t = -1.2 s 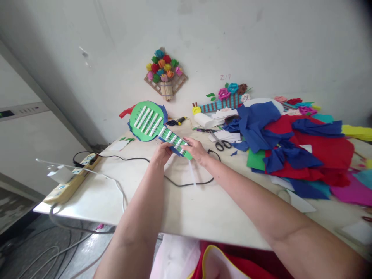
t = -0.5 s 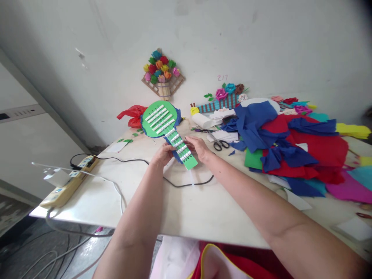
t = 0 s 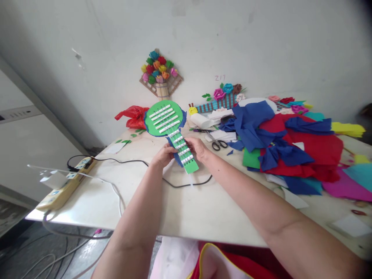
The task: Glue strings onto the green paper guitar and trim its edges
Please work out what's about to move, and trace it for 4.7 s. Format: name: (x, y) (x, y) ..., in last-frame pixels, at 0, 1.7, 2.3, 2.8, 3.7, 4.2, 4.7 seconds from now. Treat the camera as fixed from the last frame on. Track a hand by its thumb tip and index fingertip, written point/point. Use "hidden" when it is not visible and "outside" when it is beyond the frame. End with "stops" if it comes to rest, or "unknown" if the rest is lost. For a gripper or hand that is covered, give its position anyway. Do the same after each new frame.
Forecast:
green paper guitar: (168, 126) (175, 134) (168, 129) (171, 127) (172, 124) (176, 124) (178, 128)
left hand: (177, 152)/(181, 144) (166, 141)/(173, 139) (163, 138)/(168, 134) (167, 138)/(172, 133) (174, 138)/(183, 135) (183, 142)/(195, 143) (160, 133)/(179, 134)
right hand: (185, 139)/(182, 143) (194, 134)/(188, 138) (190, 139)/(186, 140) (186, 137)/(184, 136) (192, 132)/(192, 131) (198, 129)/(199, 128) (201, 129)/(201, 129)

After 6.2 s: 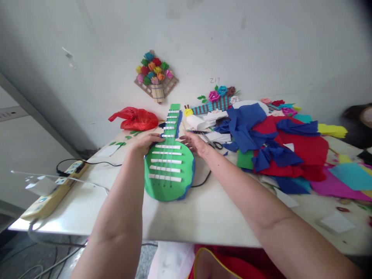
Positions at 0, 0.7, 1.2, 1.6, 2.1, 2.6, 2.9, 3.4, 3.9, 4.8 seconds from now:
green paper guitar: (167, 154) (167, 154) (166, 156) (157, 154) (163, 156) (165, 156) (168, 158) stops
white hot glue gun: (181, 154) (181, 154) (181, 154) (181, 154) (190, 144) (198, 134) (197, 124) (194, 125) (193, 127) (195, 129)
right hand: (184, 132)/(181, 140) (184, 146)/(185, 146) (184, 138)/(183, 145) (195, 144)/(193, 144) (187, 154)/(187, 150) (201, 138)/(203, 137) (197, 134)/(199, 133) (188, 134)/(191, 137) (185, 137)/(189, 140) (189, 139)/(193, 143)

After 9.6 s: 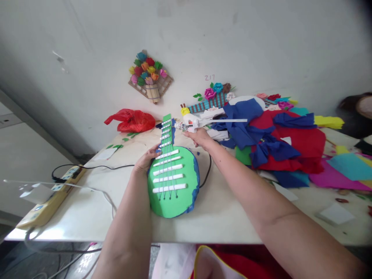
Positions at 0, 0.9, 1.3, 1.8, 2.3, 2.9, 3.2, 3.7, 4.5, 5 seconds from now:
right hand: (183, 134)/(188, 136) (185, 131)/(188, 133) (186, 130)/(188, 132) (186, 129)/(189, 131) (186, 129)/(190, 132) (187, 127)/(191, 131) (188, 127)/(191, 130) (186, 129)/(189, 132) (183, 133)/(188, 134) (182, 134)/(187, 136)

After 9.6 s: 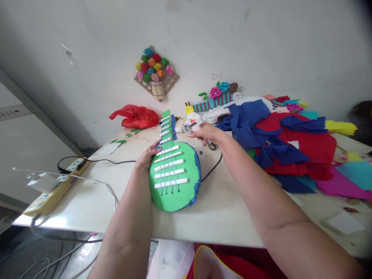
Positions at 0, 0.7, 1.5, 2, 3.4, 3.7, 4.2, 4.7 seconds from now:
white hot glue gun: (194, 123) (192, 123) (193, 125) (192, 126) (192, 126) (196, 121) (195, 143) hidden
right hand: (187, 137)/(193, 135) (186, 135)/(190, 135) (185, 138)/(193, 136) (187, 140)/(194, 137) (185, 140)/(194, 137) (189, 130)/(194, 132) (194, 146)/(195, 143) (186, 138)/(182, 130)

